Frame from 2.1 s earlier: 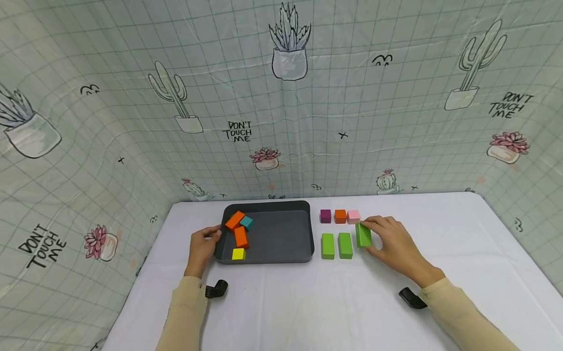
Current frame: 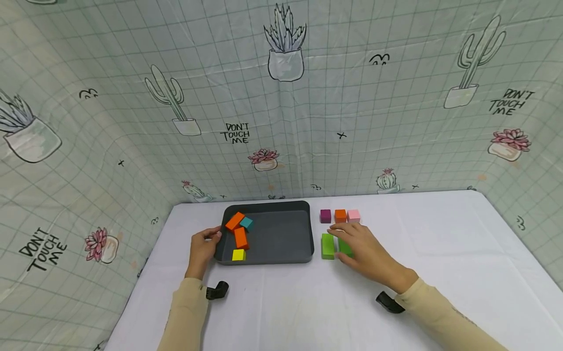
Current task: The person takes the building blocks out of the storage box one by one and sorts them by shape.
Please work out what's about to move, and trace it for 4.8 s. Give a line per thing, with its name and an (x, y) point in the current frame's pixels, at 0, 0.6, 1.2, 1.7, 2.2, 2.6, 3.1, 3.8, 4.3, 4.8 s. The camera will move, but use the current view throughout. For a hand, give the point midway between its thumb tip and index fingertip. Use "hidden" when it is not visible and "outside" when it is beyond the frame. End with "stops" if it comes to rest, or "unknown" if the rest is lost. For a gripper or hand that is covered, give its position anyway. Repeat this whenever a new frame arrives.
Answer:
yellow cube: (238, 255) (238, 255) (238, 255) (238, 255) (238, 255) (238, 256) (252, 254) (287, 237) (326, 226) (356, 229)
right hand: (333, 241) (289, 246) (260, 248) (249, 249) (243, 251) (242, 254) (253, 254) (288, 238) (328, 227) (356, 228)

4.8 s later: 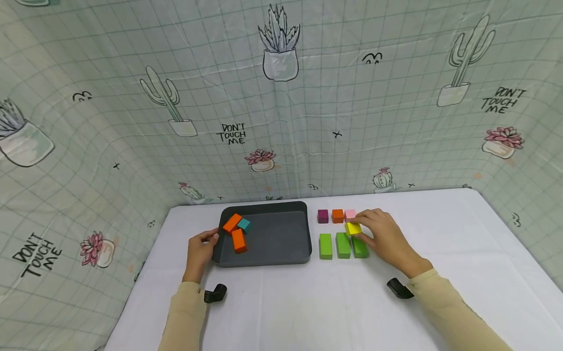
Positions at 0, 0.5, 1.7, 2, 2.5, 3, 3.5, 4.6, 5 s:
yellow cube: (353, 228) (369, 226) (367, 215) stops
right hand: (353, 228) (370, 225) (369, 214) (365, 214) (366, 213) (346, 220) (303, 232) (254, 240) (245, 239)

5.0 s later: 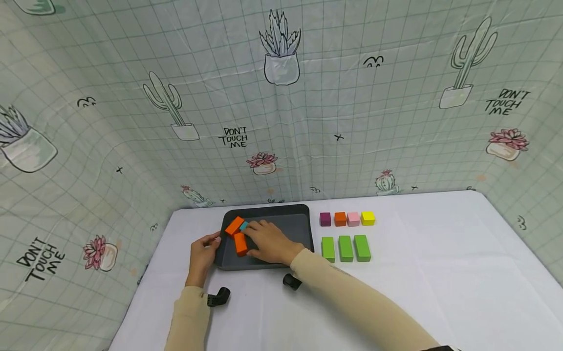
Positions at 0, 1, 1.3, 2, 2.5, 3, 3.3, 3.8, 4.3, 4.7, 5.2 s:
orange rectangular block: (241, 244) (241, 244) (240, 245) (254, 249) (275, 239) (300, 232) (315, 231) (344, 232) (369, 237) (378, 241) (381, 245)
right hand: (247, 242) (243, 244) (243, 244) (256, 243) (274, 237) (300, 231) (316, 228) (344, 231) (369, 236) (379, 239) (380, 243)

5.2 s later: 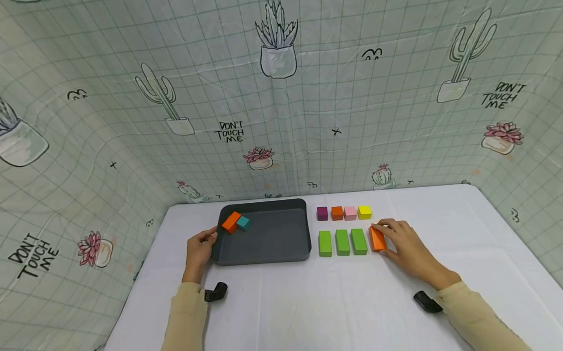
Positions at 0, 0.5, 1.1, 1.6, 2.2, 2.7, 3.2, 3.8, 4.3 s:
right hand: (377, 237) (373, 239) (373, 239) (373, 239) (367, 235) (336, 236) (309, 235) (279, 228) (264, 223)

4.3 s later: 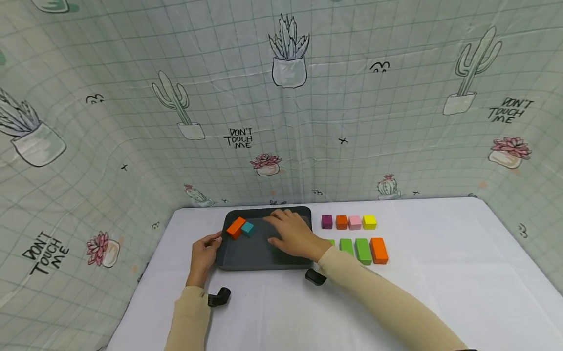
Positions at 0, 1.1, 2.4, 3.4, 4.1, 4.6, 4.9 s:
teal cube: (247, 228) (247, 228) (258, 235) (301, 232) (346, 231) (378, 230) (387, 227)
right hand: (269, 229) (253, 227) (258, 235) (301, 233) (348, 232) (378, 229) (387, 228)

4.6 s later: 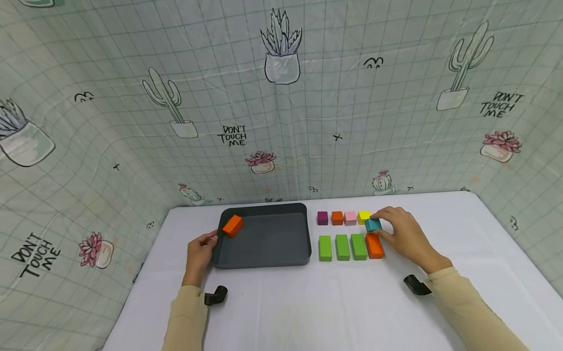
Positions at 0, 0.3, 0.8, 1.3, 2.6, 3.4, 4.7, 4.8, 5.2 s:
teal cube: (373, 225) (382, 223) (385, 220) (381, 218) stops
right hand: (373, 225) (382, 223) (385, 219) (380, 217) (374, 216) (339, 234) (270, 238) (266, 236) (252, 230)

